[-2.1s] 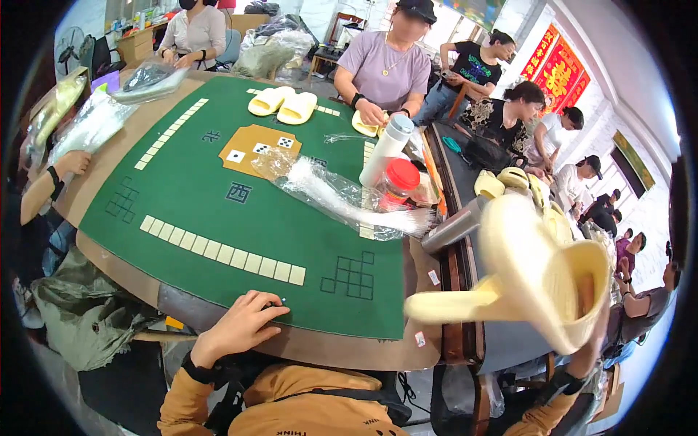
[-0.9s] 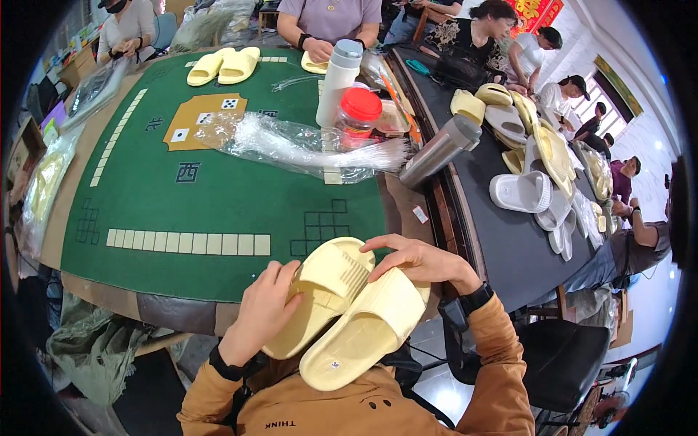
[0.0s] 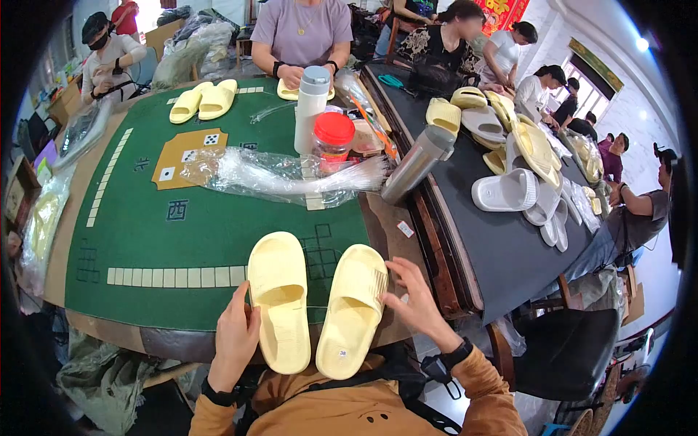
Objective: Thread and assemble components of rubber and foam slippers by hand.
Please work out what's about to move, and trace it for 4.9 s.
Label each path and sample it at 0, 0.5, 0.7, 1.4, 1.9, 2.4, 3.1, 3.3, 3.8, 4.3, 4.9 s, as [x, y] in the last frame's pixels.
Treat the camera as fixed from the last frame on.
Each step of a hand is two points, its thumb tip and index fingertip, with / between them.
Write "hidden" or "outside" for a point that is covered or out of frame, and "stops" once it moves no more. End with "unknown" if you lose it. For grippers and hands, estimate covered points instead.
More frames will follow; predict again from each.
yellow slipper with size sticker: [352, 311] [342, 303] stops
left hand: [258, 311]/[246, 284] [268, 322]/[254, 295] [265, 323]/[250, 297] [300, 255]/[301, 241] [301, 258]/[302, 243] [305, 259]/[305, 242] stops
right hand: [382, 296]/[388, 264] [344, 296]/[348, 261] [341, 297]/[343, 262] [309, 243]/[308, 245] [310, 247]/[309, 246] [312, 246]/[312, 246] [316, 248]/[315, 246] [317, 248]/[316, 246] unknown

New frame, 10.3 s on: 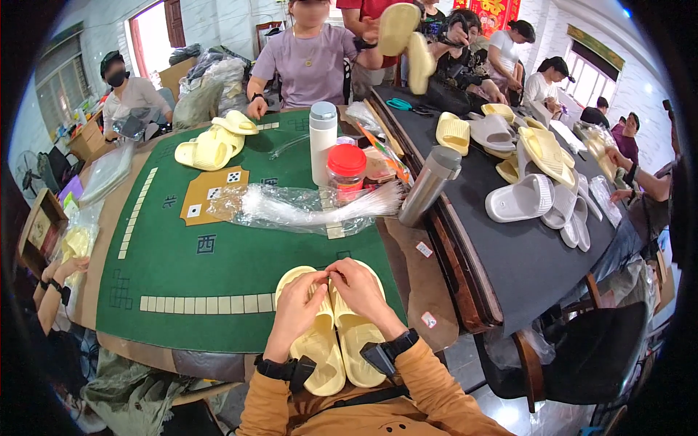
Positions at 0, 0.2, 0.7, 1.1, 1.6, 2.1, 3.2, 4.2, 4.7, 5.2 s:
clear bag of white plastic ties: [308, 209] [308, 209] [308, 209] [308, 209] [308, 209] [308, 209] [295, 211] [281, 219] [289, 217] [283, 218]
right hand: [334, 274]/[331, 272] [334, 274]/[331, 271] [330, 274]/[328, 270] [331, 273]/[329, 265] [339, 269]/[336, 252] [386, 225]/[386, 214] [384, 203]/[375, 192] [364, 220]/[352, 202] [380, 223]/[382, 220] [366, 218]/[368, 213]

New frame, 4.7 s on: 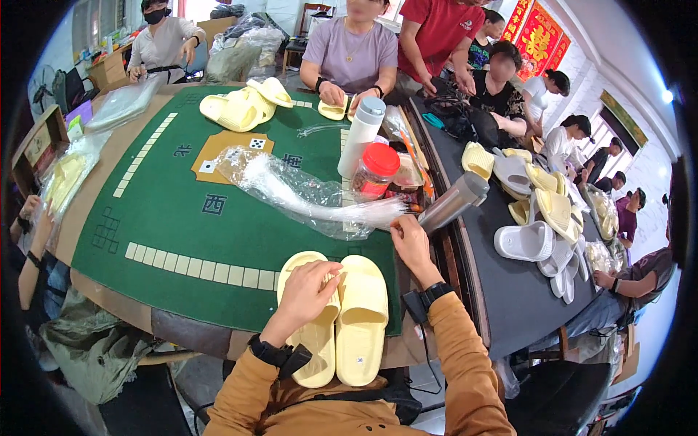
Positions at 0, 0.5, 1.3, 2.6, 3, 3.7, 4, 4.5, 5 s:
thin clear plastic tie: hidden hidden hidden hidden hidden hidden [405, 207] [402, 210] [432, 205]
right hand: [393, 228]/[395, 225] [380, 219]/[384, 215] [376, 218]/[378, 214] [378, 212]/[379, 209] [382, 210]/[384, 207] [409, 206]/[410, 205] [419, 202]/[420, 200] [425, 213]/[422, 211] [463, 207]/[459, 207]

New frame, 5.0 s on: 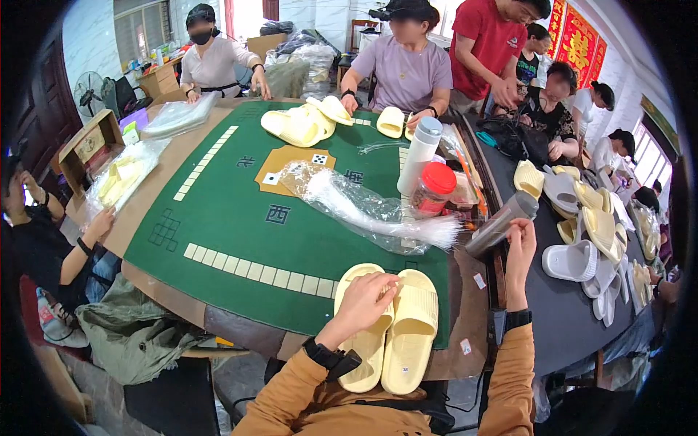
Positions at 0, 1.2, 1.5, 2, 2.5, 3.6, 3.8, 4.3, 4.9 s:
thin clear plastic tie: [485, 223] [405, 281] [341, 268] [395, 265] [387, 278] [383, 285] [380, 287] [386, 282] [386, 282]
left hand: [395, 290]/[396, 281] [395, 291]/[395, 282] [392, 290]/[394, 281] [394, 293]/[391, 286] [382, 278]/[383, 281] [376, 278]/[379, 281] [376, 278]/[378, 281] [378, 281]/[376, 283] [380, 281]/[380, 278]
right hand: [513, 226]/[510, 226] [426, 283]/[423, 280] [405, 285]/[403, 282] [417, 276]/[414, 272] [413, 281]/[410, 280] [388, 294]/[388, 289] [387, 296]/[387, 293] stops

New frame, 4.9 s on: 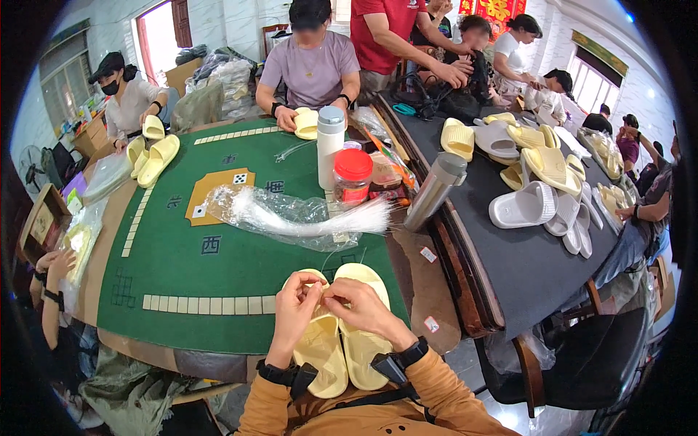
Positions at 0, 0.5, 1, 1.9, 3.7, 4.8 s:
right hand: [328, 302]/[329, 298] [335, 300]/[332, 296] [342, 319]/[341, 307] outside outside outside

